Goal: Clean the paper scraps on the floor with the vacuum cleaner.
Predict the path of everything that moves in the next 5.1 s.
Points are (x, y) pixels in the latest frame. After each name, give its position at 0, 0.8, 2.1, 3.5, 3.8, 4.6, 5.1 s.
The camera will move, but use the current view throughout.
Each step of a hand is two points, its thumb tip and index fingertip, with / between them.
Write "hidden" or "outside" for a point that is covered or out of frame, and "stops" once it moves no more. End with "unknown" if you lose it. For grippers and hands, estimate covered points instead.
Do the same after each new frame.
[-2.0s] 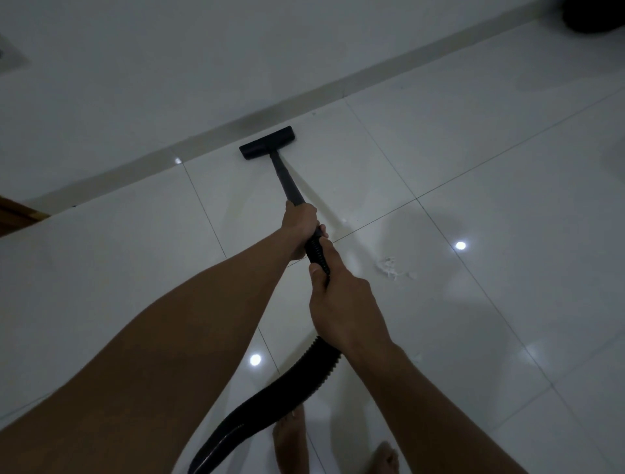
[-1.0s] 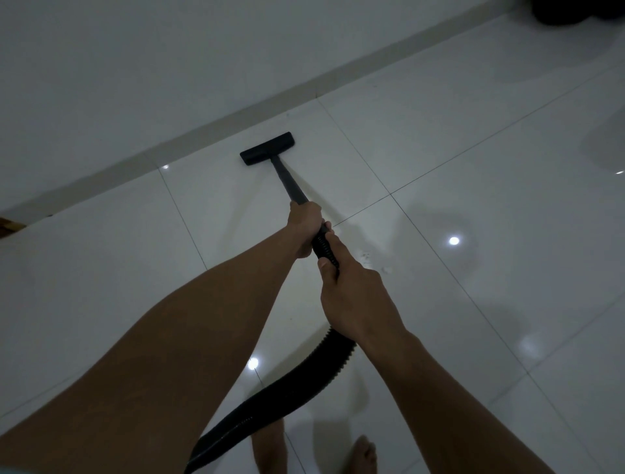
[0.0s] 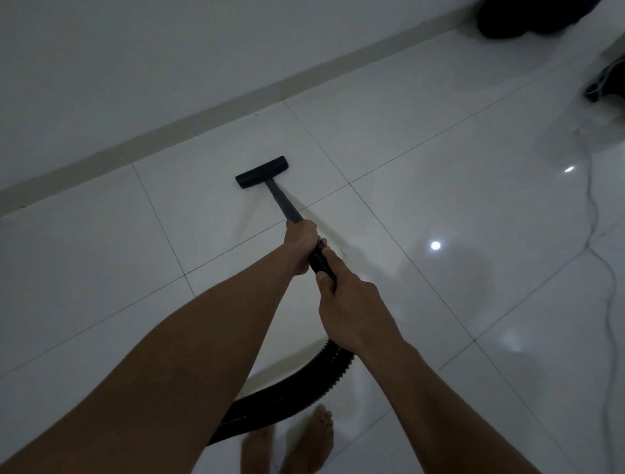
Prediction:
black vacuum cleaner wand with hose: (315, 254) (327, 290) (375, 337) outside outside outside outside
left hand: (310, 234)/(305, 225) (322, 264)/(324, 255) (362, 300)/(352, 283) (409, 428)/(400, 398) (423, 452)/(414, 423) outside outside
right hand: (322, 269)/(324, 238) (337, 316)/(338, 277) (404, 380)/(398, 334) outside outside outside outside

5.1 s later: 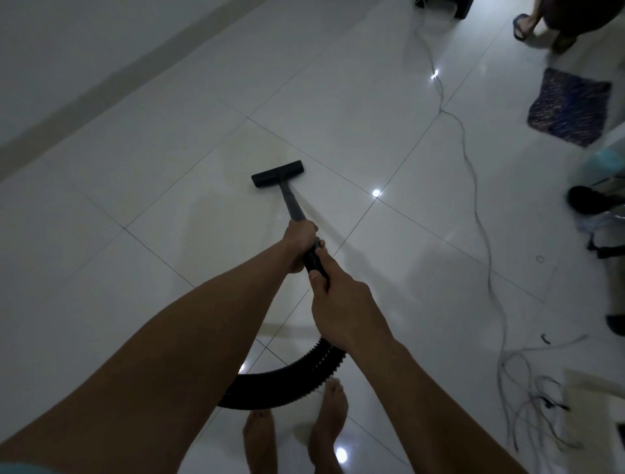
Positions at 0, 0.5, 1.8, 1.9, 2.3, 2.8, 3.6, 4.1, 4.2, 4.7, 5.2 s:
black vacuum cleaner wand with hose: (311, 256) (319, 300) (354, 428) (348, 449) outside outside (241, 332) (183, 259) (179, 245) (180, 189) (179, 159)
left hand: (313, 235)/(314, 231) (319, 271)/(319, 262) (337, 376)/(325, 354) (334, 392)/(324, 368) outside/(306, 442) (285, 437)/(276, 402) (237, 303)/(228, 291) (192, 237)/(197, 230) (189, 225)/(195, 220) (185, 176)/(189, 173) (181, 150)/(184, 151)
right hand: (315, 268)/(319, 240) (327, 324)/(328, 289) outside/(369, 441) outside/(360, 472) outside outside (234, 360)/(234, 320) (157, 267)/(169, 241) (153, 250)/(165, 226) (162, 182)/(168, 164) (166, 149)/(167, 133)

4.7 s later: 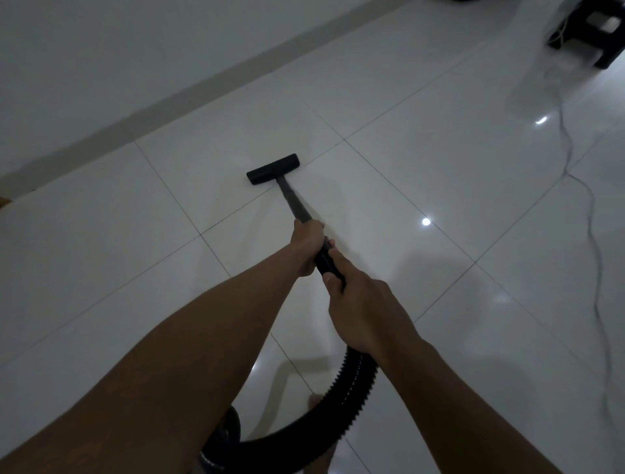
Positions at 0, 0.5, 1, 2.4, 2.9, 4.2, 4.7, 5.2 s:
black vacuum cleaner wand with hose: (322, 258) (318, 214) (294, 197) (379, 260) (388, 321) outside outside outside
left hand: (319, 232)/(319, 226) (312, 195)/(310, 193) (288, 183)/(285, 182) (370, 235)/(357, 225) (375, 286)/(360, 271) outside outside outside
right hand: (329, 269)/(332, 240) (328, 216)/(326, 191) (304, 197)/(301, 175) (396, 271)/(393, 242) (416, 355)/(403, 316) outside outside outside

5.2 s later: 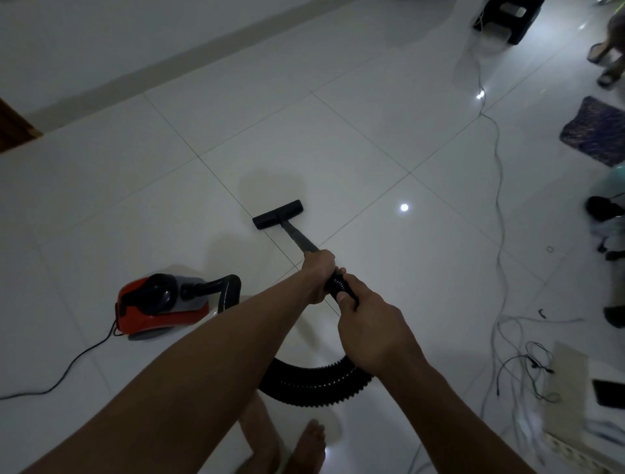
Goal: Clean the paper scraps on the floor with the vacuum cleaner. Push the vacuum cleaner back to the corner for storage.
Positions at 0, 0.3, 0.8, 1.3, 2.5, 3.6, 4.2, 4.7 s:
black vacuum cleaner wand with hose: (334, 282) (341, 300) (319, 324) (258, 277) (195, 133) (134, 77) (158, 111) (131, 118)
left hand: (329, 261)/(324, 257) (342, 275)/(340, 273) (327, 298)/(331, 299) (278, 261)/(286, 263) (135, 131)/(126, 107) (14, 36)/outside (40, 95)/(31, 92) (29, 94)/(6, 91)
right hand: (345, 288)/(344, 264) (352, 309)/(354, 285) (322, 344)/(324, 310) (257, 287)/(241, 276) (217, 128)/(196, 99) outside (64, 26)/(93, 39) (8, 24)/(34, 32)

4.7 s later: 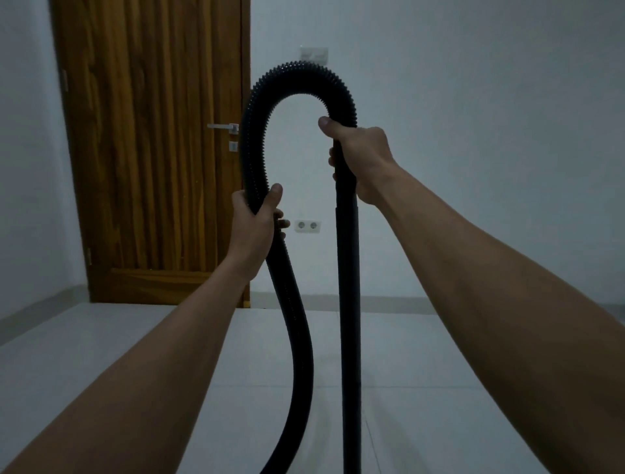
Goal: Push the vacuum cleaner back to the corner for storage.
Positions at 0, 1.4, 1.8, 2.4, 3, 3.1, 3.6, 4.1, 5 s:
black vacuum cleaner wand with hose: (348, 254) (303, 268) (295, 279) (290, 280) (289, 278) (290, 276) (290, 276) (275, 317) (284, 344)
left hand: (280, 187)/(265, 188) (249, 205)/(251, 199) (240, 210)/(236, 200) (257, 257)/(259, 249) (270, 259)/(264, 246) (281, 261)/(271, 247) (294, 268)/(274, 249) (287, 294)/(258, 266) (246, 437)/(252, 412)
right hand: (318, 121)/(328, 143) (286, 200)/(292, 194) (284, 251)/(286, 256) (259, 306)/(274, 299) (264, 321)/(300, 278) (262, 321)/(301, 274) (244, 352)/(303, 307) (250, 364)/(295, 324) (259, 370)/(298, 336)

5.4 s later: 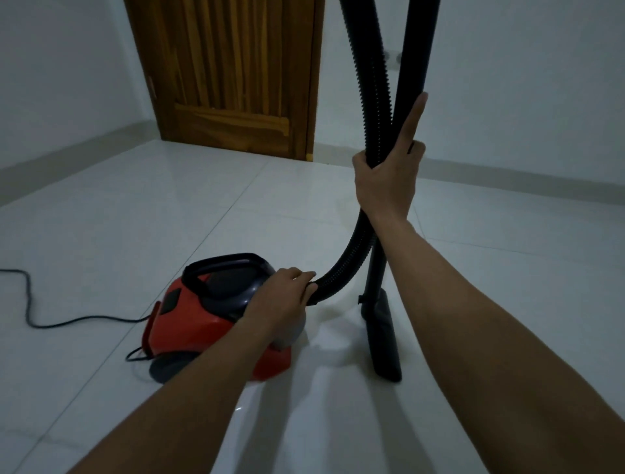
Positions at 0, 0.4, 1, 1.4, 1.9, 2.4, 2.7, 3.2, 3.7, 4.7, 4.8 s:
black vacuum cleaner wand with hose: (400, 127) (395, 125) (384, 129) (380, 125) (380, 128) (379, 130) (382, 130) (381, 130) (387, 126) stops
left hand: (310, 285)/(312, 277) (252, 278)/(229, 245) (210, 291)/(178, 275) (208, 294)/(179, 285) (209, 293)/(180, 289) (219, 312)/(175, 292) (219, 311)/(175, 294) (218, 313)/(174, 292) (220, 308)/(166, 282) (309, 282)/(277, 280) (314, 287)/(281, 281)
right hand: (367, 154)/(429, 100) (362, 157)/(422, 100) (355, 154)/(415, 97) (351, 153)/(410, 95) (349, 153)/(408, 95) (352, 156)/(408, 100) (354, 156)/(412, 101) (354, 156)/(411, 101) (357, 157)/(413, 101) (350, 149)/(404, 110) (349, 149)/(400, 116)

